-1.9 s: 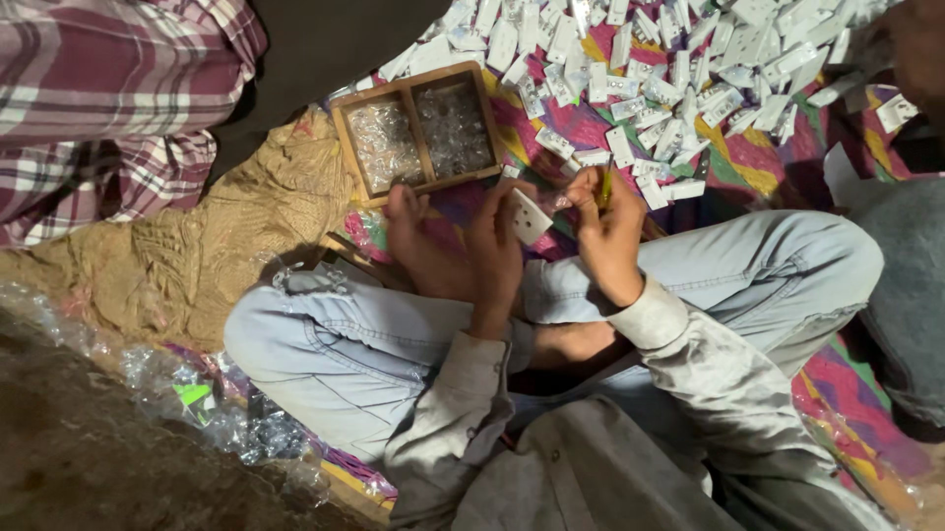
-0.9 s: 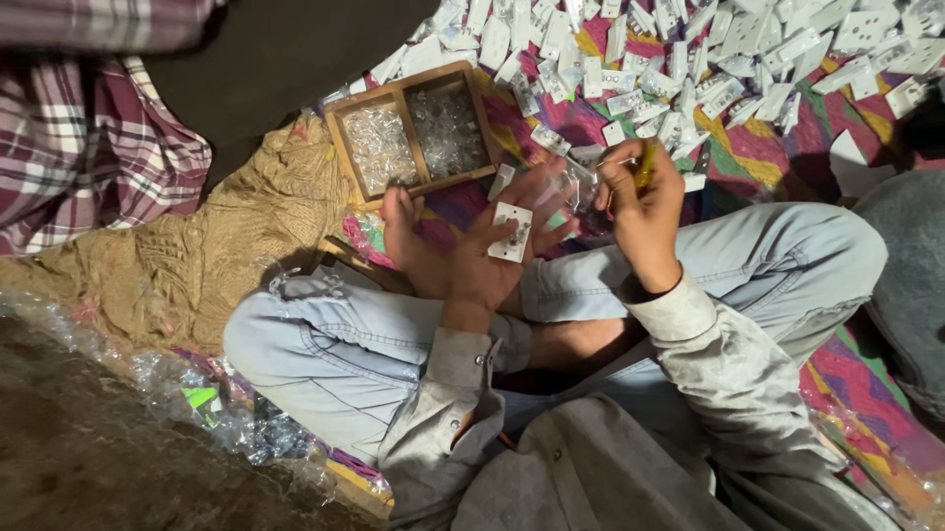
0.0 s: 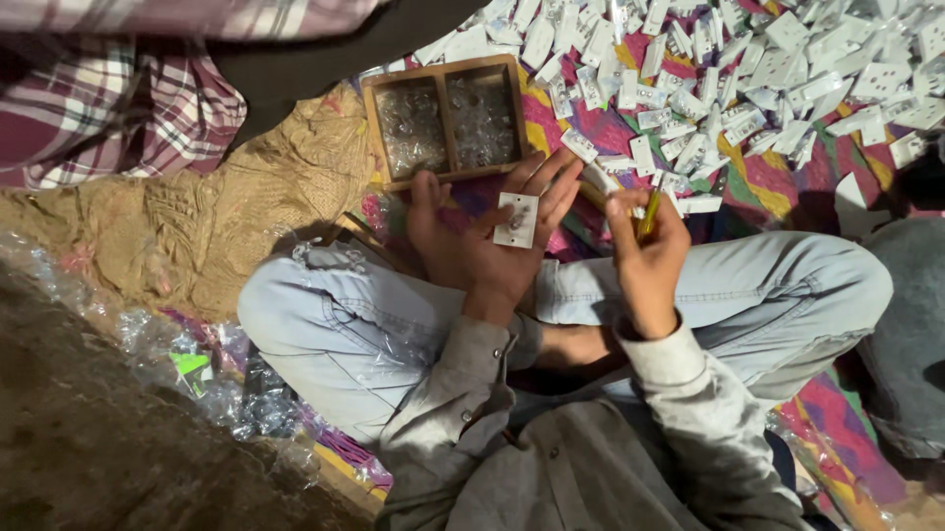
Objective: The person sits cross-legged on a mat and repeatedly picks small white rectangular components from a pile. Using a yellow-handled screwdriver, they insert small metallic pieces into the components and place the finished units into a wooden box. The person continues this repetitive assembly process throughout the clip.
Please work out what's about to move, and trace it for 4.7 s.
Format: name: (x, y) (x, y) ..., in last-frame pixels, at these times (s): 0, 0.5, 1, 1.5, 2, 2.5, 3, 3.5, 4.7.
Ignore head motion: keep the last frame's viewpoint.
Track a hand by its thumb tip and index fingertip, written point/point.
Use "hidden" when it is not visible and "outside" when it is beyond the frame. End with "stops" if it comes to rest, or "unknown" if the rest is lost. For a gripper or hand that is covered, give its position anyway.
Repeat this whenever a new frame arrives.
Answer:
yellow-handled screwdriver: (650, 212) (640, 229) (513, 285) (349, 357) (538, 246) (573, 236) (619, 253) hidden hidden
white square socket plate: (515, 220) (519, 225) (501, 241) (485, 246) (508, 225) (542, 228) (521, 223) (515, 213) hidden
left hand: (469, 193)/(541, 162) (452, 187)/(542, 175) (424, 198)/(455, 170) (391, 206)/(427, 178) (485, 197)/(532, 162) (527, 199)/(552, 185) (508, 187)/(539, 177) (487, 182)/(509, 171) (542, 187)/(571, 195)
right hand: (604, 211)/(606, 210) (614, 209)/(616, 208) (359, 447)/(328, 433) (355, 381)/(341, 384) (515, 247)/(524, 222) (539, 247)/(540, 227) (571, 194)/(579, 188) (519, 239)/(525, 206) unknown

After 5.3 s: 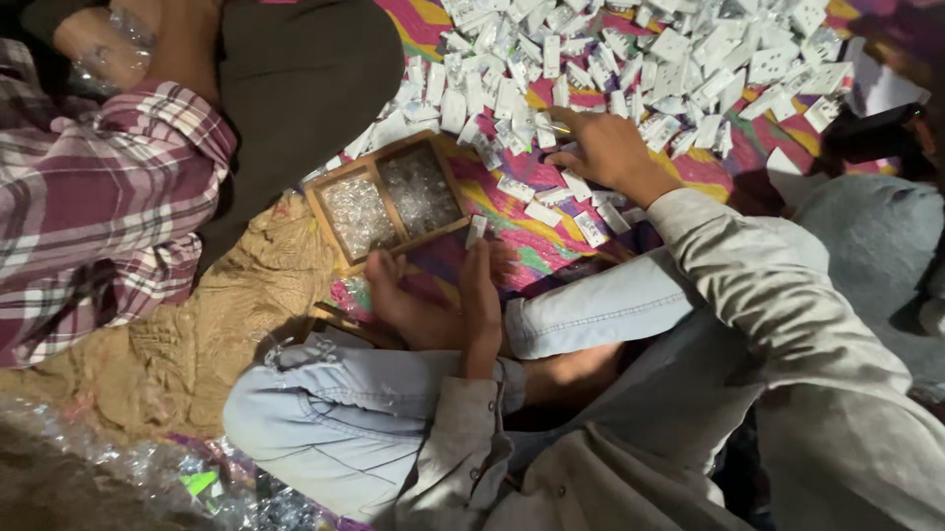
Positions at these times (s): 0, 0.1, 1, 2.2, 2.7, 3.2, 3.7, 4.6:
yellow-handled screwdriver: (558, 127) (553, 127) (509, 244) (501, 279) (512, 283) (517, 264) (511, 279) (490, 290)
small white rectangular switch: hidden hidden (456, 252) (465, 272) (479, 274) (480, 272) (488, 272) (469, 273)
clear plastic wrapper: hidden hidden (456, 252) (465, 272) (479, 274) (480, 272) (488, 272) (469, 273)
left hand: (476, 240)/(505, 247) (478, 242)/(505, 249) (445, 249)/(464, 241) (399, 260)/(403, 254) (459, 253)/(482, 268) (454, 258)/(478, 265) (495, 275)/(487, 271) (422, 248)/(454, 247)
right hand: (550, 157)/(554, 111) (546, 152)/(548, 114) (509, 259)/(499, 256) (501, 284)/(497, 271) (502, 287)/(525, 286) (502, 275)/(510, 259) (511, 278)/(500, 255) (493, 295)/(487, 279)

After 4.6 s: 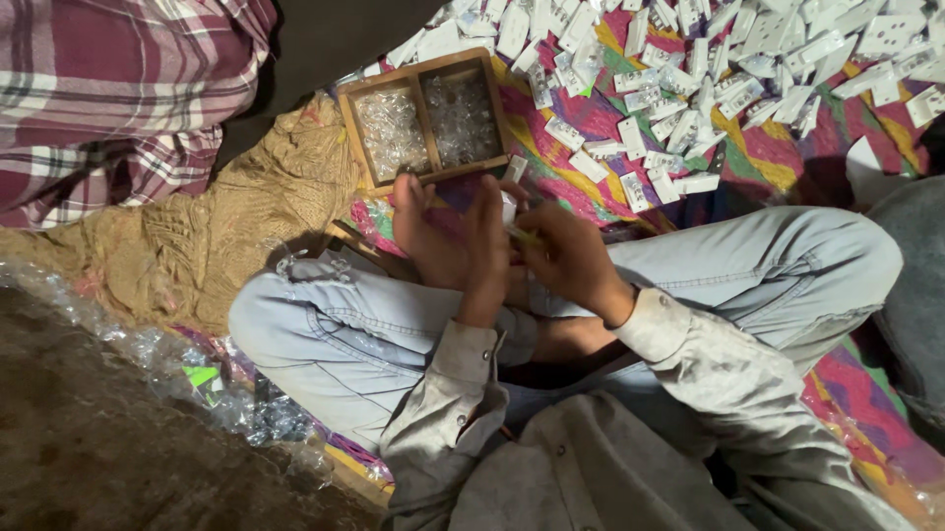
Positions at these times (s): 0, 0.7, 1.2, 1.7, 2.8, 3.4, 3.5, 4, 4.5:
yellow-handled screwdriver: (524, 236) (582, 189) (628, 195) (325, 435) (562, 196) (597, 199) (659, 166) (336, 442) (508, 236)
small white rectangular switch: (508, 212) (528, 209) (506, 210) (504, 207) (497, 223) (523, 226) (515, 232) (496, 217) (499, 216)
clear plastic wrapper: (508, 212) (547, 201) (510, 204) (505, 201) (514, 222) (542, 200) (576, 165) (192, 441) hidden
left hand: (462, 175)/(495, 181) (511, 180)/(541, 189) (483, 177)/(518, 170) (481, 180)/(516, 169) (463, 181)/(512, 197) (509, 190)/(530, 211) (501, 191)/(530, 215) (454, 184)/(505, 197) (448, 201)/(509, 192)
right hand: (527, 241)/(523, 223) (570, 188)/(579, 189) (604, 182)/(616, 185) (354, 417)/(303, 399) (530, 209)/(530, 221) (585, 179)/(587, 186) (620, 156)/(622, 163) (381, 429)/(343, 392) (482, 241)/(501, 218)

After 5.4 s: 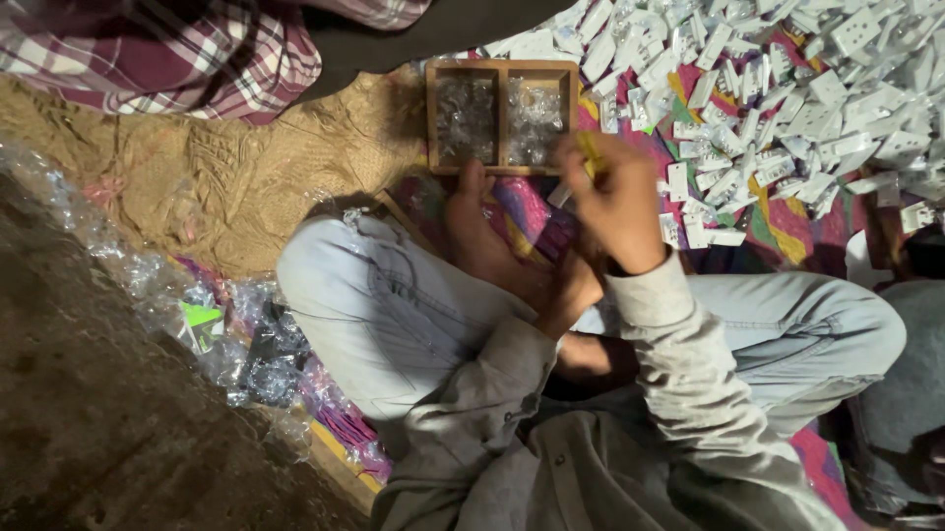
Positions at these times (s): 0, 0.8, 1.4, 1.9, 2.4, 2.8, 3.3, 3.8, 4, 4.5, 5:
yellow-handled screwdriver: (589, 153) (499, 203) (640, 212) outside (809, 147) (760, 174) (704, 205) (635, 213) (640, 216) (653, 201) (634, 211)
small white rectangular switch: hidden hidden (584, 219) outside hidden hidden hidden hidden hidden hidden hidden
small white rectangular switch: hidden hidden hidden hidden hidden (706, 174) (627, 205) (610, 209) (607, 216) (612, 197) (590, 190)
clear plastic wrapper: hidden hidden hidden hidden hidden (706, 174) (627, 205) (610, 209) (607, 216) (618, 198) (590, 190)
left hand: (603, 197)/(612, 201) (467, 178)/(494, 183) (572, 172)/(593, 172) (564, 180)/(592, 165) (567, 184)/(594, 191) (590, 190)/(606, 207) (630, 205)/(634, 189) (602, 193)/(603, 200) (594, 188)/(607, 201) (625, 194)/(631, 180) (515, 157)/(556, 162)
right hand: (563, 167)/(561, 153) (499, 219)/(495, 207) (604, 220)/(613, 201) outside (789, 147)/(765, 138) (696, 191)/(715, 178) (672, 206)/(667, 184) (626, 227)/(627, 199) (620, 229)/(628, 213) (645, 213)/(638, 211) (620, 235)/(618, 206)

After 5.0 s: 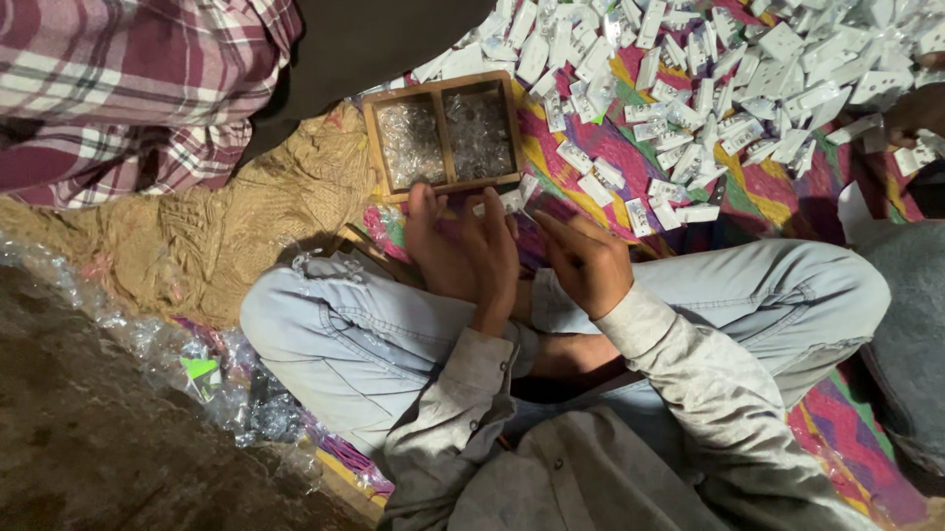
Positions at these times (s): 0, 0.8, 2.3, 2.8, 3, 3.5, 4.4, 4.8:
yellow-handled screwdriver: (567, 213) (545, 231) (595, 213) (569, 229) (576, 237) (690, 227) (622, 304) (610, 264)
small white rectangular switch: (502, 205) (520, 212) (549, 232) (544, 210) (539, 222) (557, 291) (587, 302) (563, 262)
clear plastic wrapper: (502, 205) (520, 212) (557, 230) (544, 210) (547, 230) (557, 291) (587, 302) (571, 260)
left hand: (422, 186)/(462, 184) (438, 196)/(451, 196) (549, 215)/(547, 227) (542, 206)/(551, 199) (532, 206)/(544, 211) (541, 252)/(586, 262) (588, 294)/(593, 283) (584, 276)/(575, 250)
right hand: (549, 241)/(538, 214) (547, 235)/(555, 244) (573, 223)/(570, 228) (576, 237)/(575, 227) (560, 240)/(561, 240) (659, 217)/(677, 216) (601, 314)/(602, 290) (608, 270)/(605, 257)

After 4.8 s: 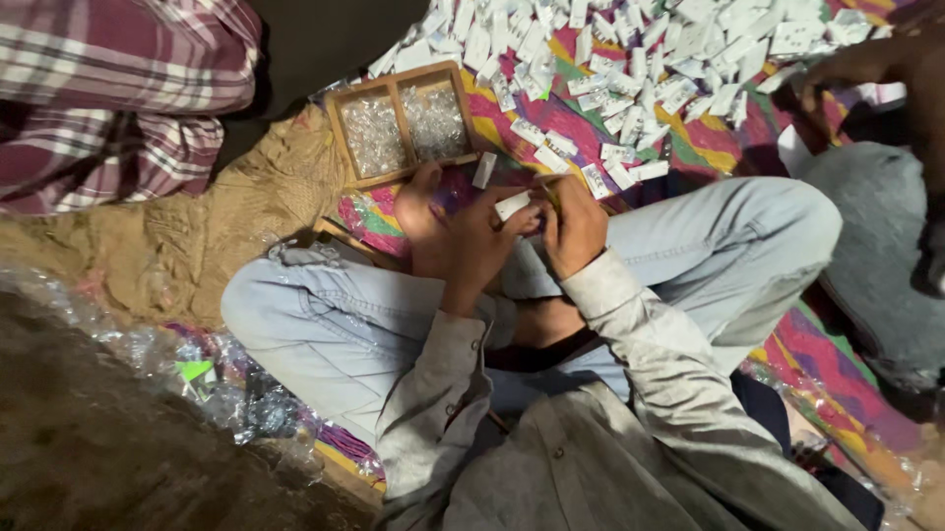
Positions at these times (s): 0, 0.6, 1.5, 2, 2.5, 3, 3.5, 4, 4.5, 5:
yellow-handled screwdriver: (549, 193) (571, 162) (561, 161) (604, 143) (460, 189) (509, 135) (534, 183) outside (513, 181) (622, 110)
small white rectangular switch: (512, 205) (513, 174) (476, 192) (441, 203) (416, 211) (430, 199) (515, 174) hidden hidden hidden
clear plastic wrapper: (520, 202) (525, 165) (509, 172) (532, 145) hidden hidden hidden hidden hidden hidden
left hand: (532, 213)/(523, 194) (519, 179)/(507, 166) (449, 153)/(430, 139) (416, 158)/(423, 150) (382, 180)/(403, 188) (388, 166)/(425, 154) (421, 156)/(436, 140) (443, 153)/(451, 150) (486, 185)/(493, 174) (447, 146)/(486, 143)
right hand: (549, 200)/(543, 187) (542, 161)/(538, 167) (534, 161)/(533, 168) (561, 138)/(576, 147) (465, 196)/(460, 177) (468, 142)/(480, 144) (522, 185)/(516, 197) outside (502, 190)/(484, 171) (604, 125)/(588, 108)

